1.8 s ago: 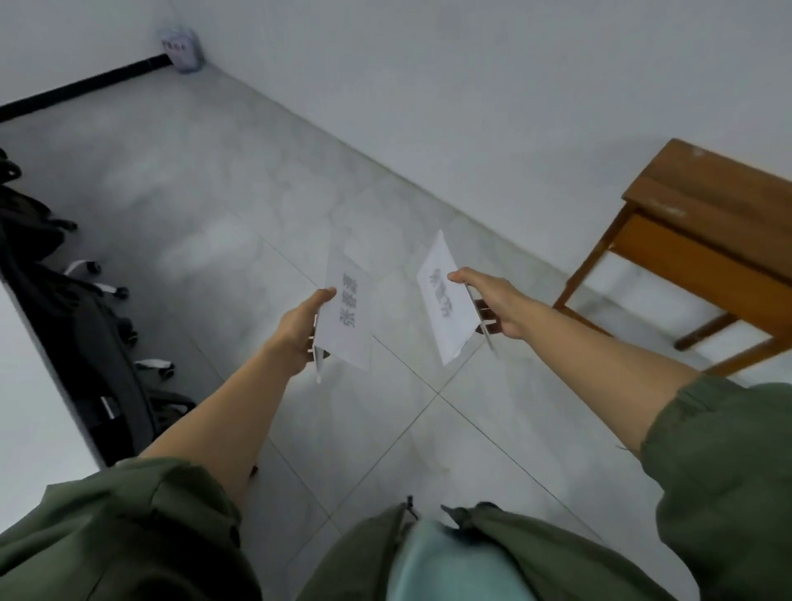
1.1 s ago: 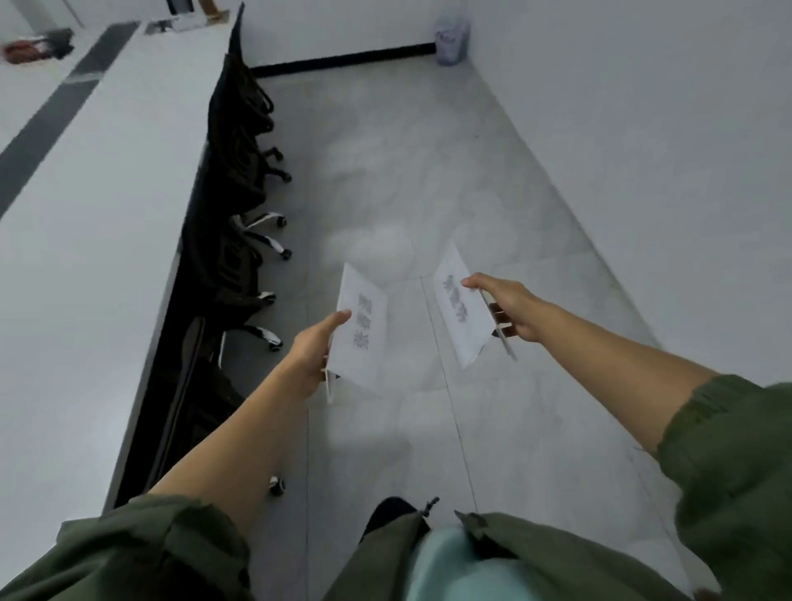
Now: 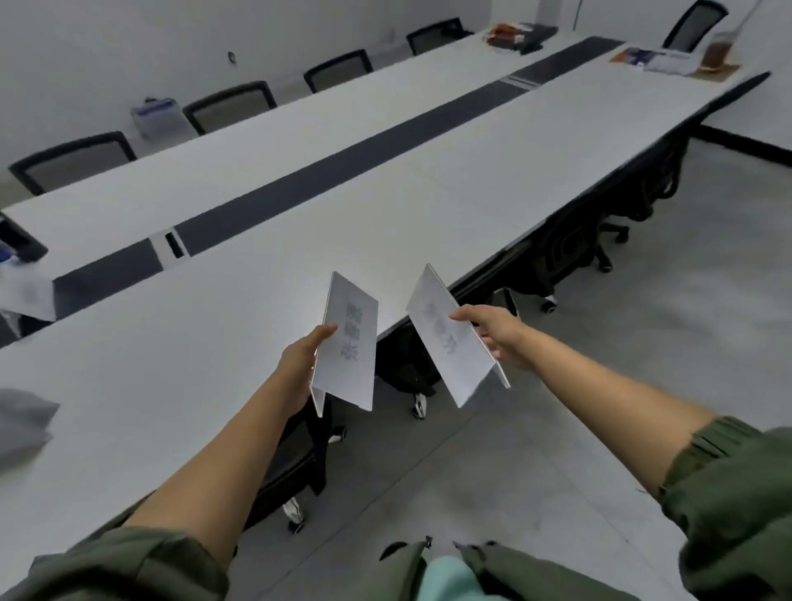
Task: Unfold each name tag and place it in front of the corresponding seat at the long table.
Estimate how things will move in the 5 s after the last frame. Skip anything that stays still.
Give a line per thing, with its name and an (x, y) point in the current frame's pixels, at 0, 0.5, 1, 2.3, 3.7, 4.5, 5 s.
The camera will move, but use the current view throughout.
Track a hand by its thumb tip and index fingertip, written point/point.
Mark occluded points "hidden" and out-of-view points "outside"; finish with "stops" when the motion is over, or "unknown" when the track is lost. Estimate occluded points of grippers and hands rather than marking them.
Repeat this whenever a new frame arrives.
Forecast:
white folded name card (张春源): (348, 341) (275, 340) (233, 321) (222, 323) (210, 312) (175, 342) (153, 345)
white folded name card (余世芬): (449, 335) (364, 290) (358, 242) (351, 232) stops
left hand: (337, 326)/(345, 338) (259, 316)/(265, 331) (216, 289)/(217, 303) (221, 293)/(200, 300) (106, 433)/(100, 434) (110, 420)/(90, 418) (111, 422)/(96, 421)
right hand: (449, 317)/(449, 325) (355, 266)/(361, 279) (343, 223)/(363, 238) (341, 224)/(351, 223) (186, 337)/(196, 332) (136, 333)/(142, 321) (111, 334)/(122, 322)

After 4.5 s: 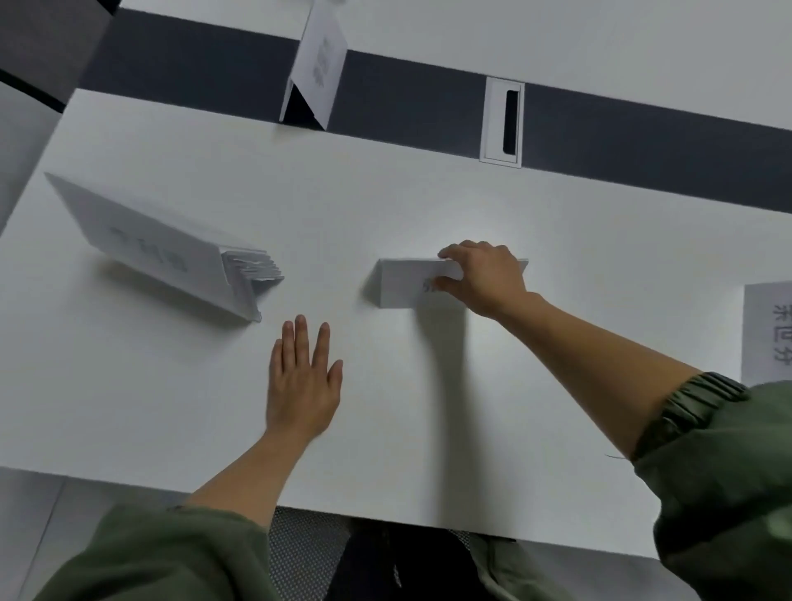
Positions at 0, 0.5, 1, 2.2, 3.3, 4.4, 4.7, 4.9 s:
white folded name card (张春源): (436, 280) (409, 258) (426, 259) (439, 258) stops
white folded name card (余世芬): (770, 332) (770, 332) (770, 332) (770, 332) (770, 336) outside outside outside
left hand: (334, 360)/(314, 326) (333, 362)/(315, 330) (332, 361)/(313, 329) outside/(751, 479) outside outside outside outside
right hand: (431, 279)/(441, 254) (403, 249)/(417, 229) (460, 265)/(474, 228) outside outside outside outside outside

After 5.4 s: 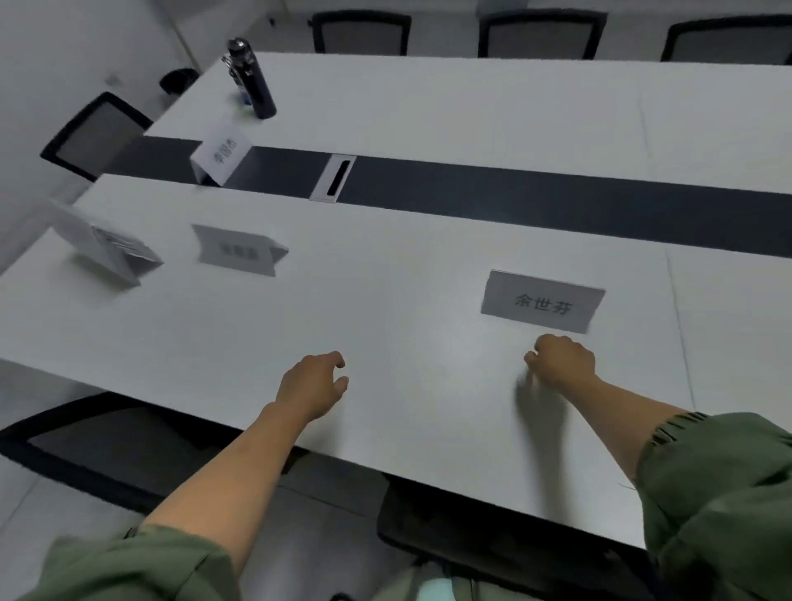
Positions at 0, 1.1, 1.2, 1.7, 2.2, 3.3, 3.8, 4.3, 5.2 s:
white folded name card (李利春): (89, 244) (89, 244) (89, 244) (89, 244) (89, 239) (113, 232) (121, 316) (82, 384) outside
white folded name card (左亮平): hidden hidden hidden hidden hidden (58, 229) (71, 235) outside outside
left hand: (345, 375)/(341, 362) outside outside outside outside (49, 211)/(80, 197) (69, 235)/(116, 228) outside/(24, 263) outside
right hand: (541, 356)/(546, 362) (96, 317)/(112, 318) (79, 301)/(95, 301) (22, 266)/(36, 268) (34, 225)/(65, 215) (46, 199)/(87, 214) (74, 277)/(97, 292) (12, 355)/(32, 361) outside

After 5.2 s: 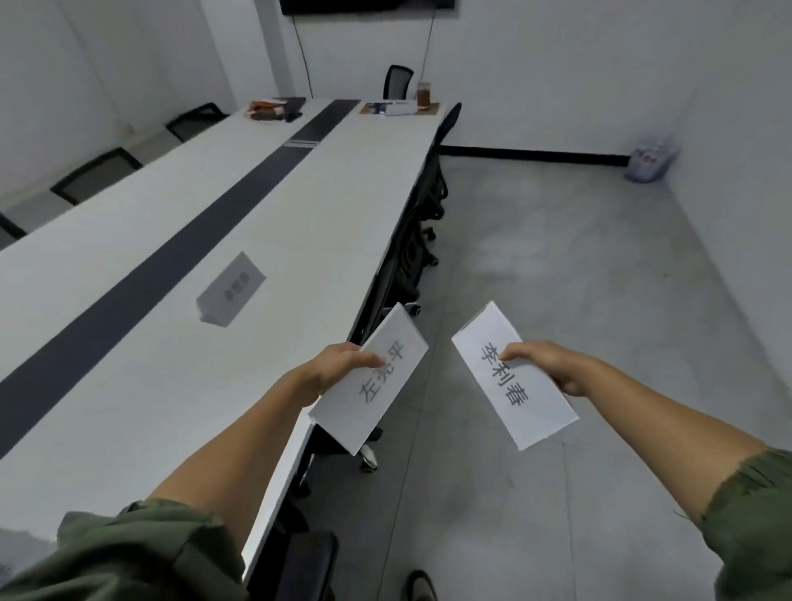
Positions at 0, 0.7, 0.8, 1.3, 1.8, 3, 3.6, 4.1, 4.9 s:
white folded name card (李利春): (511, 375) (578, 224) (575, 203) (510, 148) (461, 123) (382, 151) (375, 153) (376, 143) (370, 142)
white folded name card (左亮平): (371, 379) (496, 194) (499, 178) (458, 115) (422, 113) (363, 157) stops
left hand: (383, 363)/(374, 368) (500, 189)/(493, 197) (502, 172)/(495, 181) (462, 107)/(454, 122) (421, 110)/(418, 120) (364, 154)/(350, 168) (357, 149)/(345, 166) (351, 148)/(341, 158) (362, 197)/(353, 206)
right hand: (497, 360)/(495, 367) (577, 196)/(570, 210) (573, 174)/(567, 190) (506, 122)/(504, 133) (459, 97)/(456, 109) (375, 133)/(375, 139) (367, 133)/(369, 138) (363, 125)/(358, 121) (365, 149)/(353, 148)

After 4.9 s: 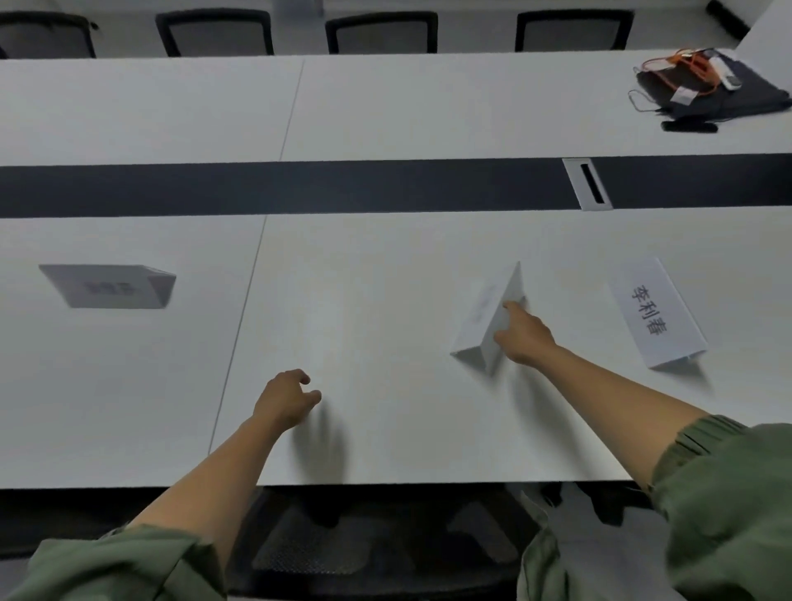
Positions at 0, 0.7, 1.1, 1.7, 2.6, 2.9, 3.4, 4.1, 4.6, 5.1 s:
white folded name card (李利春): (656, 311) (656, 311) (656, 311) (656, 311) (656, 311) (656, 311) (656, 311) (655, 309) (709, 304) (718, 294)
white folded name card (左亮平): (490, 320) (441, 308) (393, 285) (375, 277) stops
left hand: (316, 393)/(305, 380) (305, 350)/(290, 334) (305, 353)/(288, 333) (305, 356)/(288, 336) (421, 340)/(419, 331) (556, 361)/(544, 352) (661, 364)/(638, 355) (704, 320)/(660, 300) (709, 301)/(710, 278) (732, 284)/(715, 272)
right hand: (499, 333)/(507, 302) (445, 303)/(448, 274) (381, 277)/(391, 261) (364, 272)/(373, 257) (590, 356)/(601, 346) (750, 410)/(755, 396) outside outside outside outside

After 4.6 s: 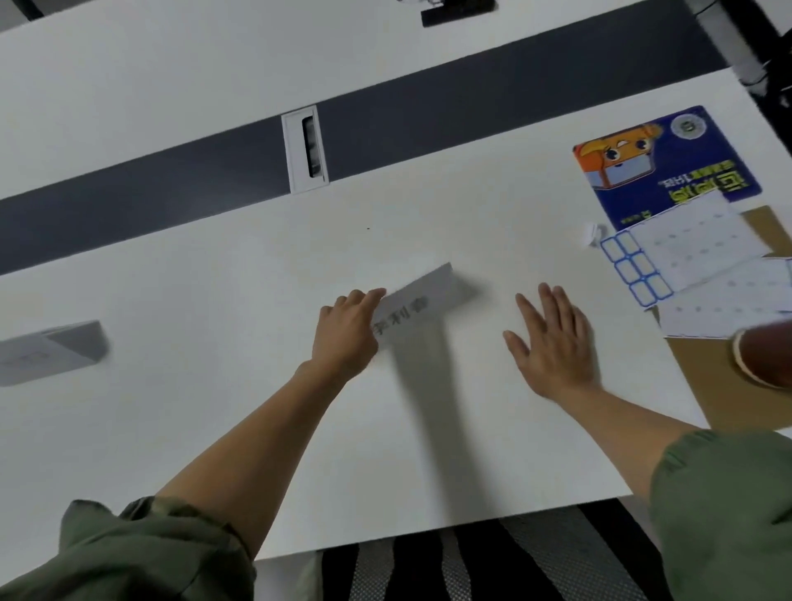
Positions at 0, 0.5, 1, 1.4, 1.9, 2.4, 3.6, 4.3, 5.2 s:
white folded name card (李利春): (402, 310) (419, 291) (417, 290) (419, 300) (419, 300) hidden hidden hidden hidden
left hand: (362, 325)/(377, 286) (405, 288)/(398, 270) (383, 305)/(370, 279) (272, 444)/(269, 427) outside outside outside outside outside
right hand: (511, 334)/(527, 299) (514, 333)/(529, 298) (515, 333)/(530, 296) (497, 365)/(509, 344) (181, 582)/(217, 536) outside outside outside outside

